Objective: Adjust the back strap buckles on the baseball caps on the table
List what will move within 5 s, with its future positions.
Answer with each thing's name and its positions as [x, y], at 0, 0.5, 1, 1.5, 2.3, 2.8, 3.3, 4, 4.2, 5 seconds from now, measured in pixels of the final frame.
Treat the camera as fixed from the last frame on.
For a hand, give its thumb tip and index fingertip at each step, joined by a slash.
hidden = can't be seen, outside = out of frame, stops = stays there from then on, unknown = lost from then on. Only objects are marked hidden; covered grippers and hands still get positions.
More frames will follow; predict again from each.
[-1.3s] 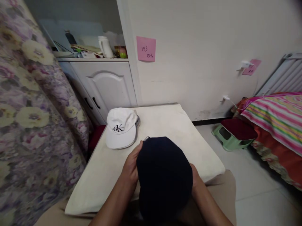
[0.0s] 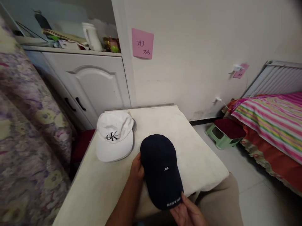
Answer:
navy baseball cap: [161, 169] [163, 133] [151, 119] [151, 119] stops
left hand: [148, 152]/[150, 149] [145, 149]/[148, 146] [147, 147]/[149, 146] [148, 147]/[149, 145] [148, 147]/[150, 145] [145, 146]/[146, 143] [127, 164]/[125, 161] [122, 170]/[115, 165] [122, 170]/[116, 164] [114, 159]/[112, 155]
right hand: [183, 193]/[173, 192] [175, 149]/[175, 144] [158, 128]/[159, 126] [158, 133]/[158, 130] [156, 133]/[155, 132] [152, 137]/[154, 138] [152, 145]/[154, 145] [153, 144]/[154, 145] stops

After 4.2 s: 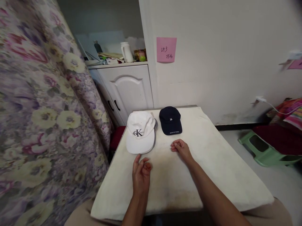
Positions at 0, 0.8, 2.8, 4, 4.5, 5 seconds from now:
white cK baseball cap: [141, 132] [140, 129] [175, 175] [189, 184] [199, 222] outside
left hand: [145, 161]/[140, 155] [139, 150]/[138, 147] [156, 161]/[158, 156] [165, 169]/[164, 168] [174, 191]/[170, 201] [172, 214]/[169, 224]
right hand: [173, 143]/[174, 144] [173, 142]/[174, 143] [201, 141]/[183, 147] [219, 161]/[212, 163] [238, 210]/[226, 205] [202, 178]/[201, 176]

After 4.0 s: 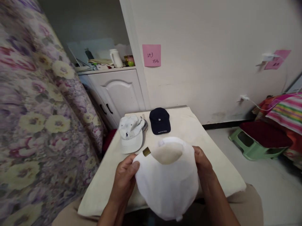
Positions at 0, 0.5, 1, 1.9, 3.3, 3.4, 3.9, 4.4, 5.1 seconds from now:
white cK baseball cap: [167, 178] [169, 212] [175, 220] [176, 197] [178, 201] [178, 200] [174, 194] [171, 194] [173, 196]
left hand: [138, 163]/[140, 164] [144, 182]/[143, 192] [142, 202]/[142, 212] [151, 182]/[150, 190] [158, 189]/[161, 190] [161, 189]/[162, 193] [155, 181]/[155, 186] [155, 189]/[159, 189] [157, 185]/[156, 187]
right hand: [189, 154]/[185, 158] [199, 195]/[193, 193] [181, 173]/[182, 171] [183, 161]/[182, 161] [189, 186]/[183, 174] [186, 185]/[180, 171] [174, 179]/[170, 169] [170, 172]/[172, 177] [168, 177]/[173, 182]

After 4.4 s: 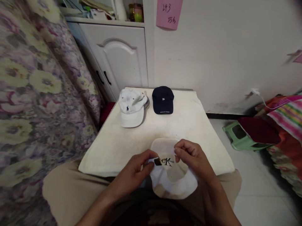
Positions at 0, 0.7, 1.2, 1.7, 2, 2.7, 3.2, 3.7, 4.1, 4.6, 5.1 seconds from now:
left hand: [156, 163]/[159, 163] [158, 160]/[156, 161] [161, 161]/[157, 162] [161, 162]/[159, 163] [161, 162]/[159, 164] [162, 162]/[159, 164] [162, 161]/[158, 165] [164, 166]/[158, 166] [165, 169]/[160, 169] [167, 171]/[160, 173] [166, 172]/[160, 175]
right hand: [174, 150]/[175, 155] [170, 155]/[174, 159] [171, 159]/[175, 163] [168, 161]/[169, 167] [168, 161]/[169, 166] [167, 162]/[168, 166] [164, 161]/[165, 166] [167, 162]/[167, 168] [168, 167]/[169, 171] [168, 171]/[170, 175] [169, 174]/[173, 179]

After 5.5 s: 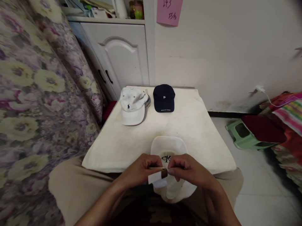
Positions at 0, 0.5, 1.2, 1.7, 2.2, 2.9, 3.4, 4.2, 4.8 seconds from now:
left hand: [166, 170]/[161, 176] [165, 167]/[161, 176] [167, 170]/[163, 177] [166, 173]/[162, 178] [166, 171]/[163, 176] [169, 169]/[160, 175] [163, 171]/[157, 169] [164, 174]/[162, 173] [172, 178]/[167, 177]
right hand: [168, 172]/[173, 178] [164, 177]/[164, 174] [170, 172]/[172, 177] [169, 174]/[175, 179] [166, 176]/[168, 177] [165, 173]/[166, 172] [177, 173]/[180, 173] [191, 180]/[184, 174] [194, 166]/[189, 162]

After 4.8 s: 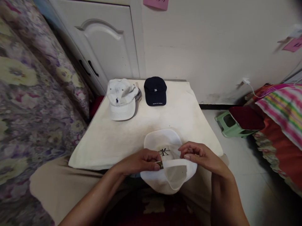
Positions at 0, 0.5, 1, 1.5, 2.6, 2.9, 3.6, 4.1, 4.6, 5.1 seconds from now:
white cK baseball cap: [167, 163] [167, 163] [167, 162] [167, 163] [166, 163] [163, 164] [162, 179] [161, 158] [158, 143] [159, 135]
left hand: [162, 170]/[158, 169] [161, 175]/[162, 169] [155, 172]/[160, 164] [160, 165]/[157, 165] [161, 165]/[159, 171] [152, 158]/[149, 163] [129, 158]/[138, 153] [139, 128]/[147, 130] [142, 120]/[148, 120] [147, 113]/[150, 112]
right hand: [184, 156]/[179, 153] [167, 166]/[167, 163] [165, 160]/[165, 158] [163, 169]/[158, 160] [168, 161]/[166, 157] [180, 169]/[179, 166] [189, 139]/[179, 136] [185, 129]/[181, 123] [181, 122]/[177, 122] [175, 117]/[173, 114]

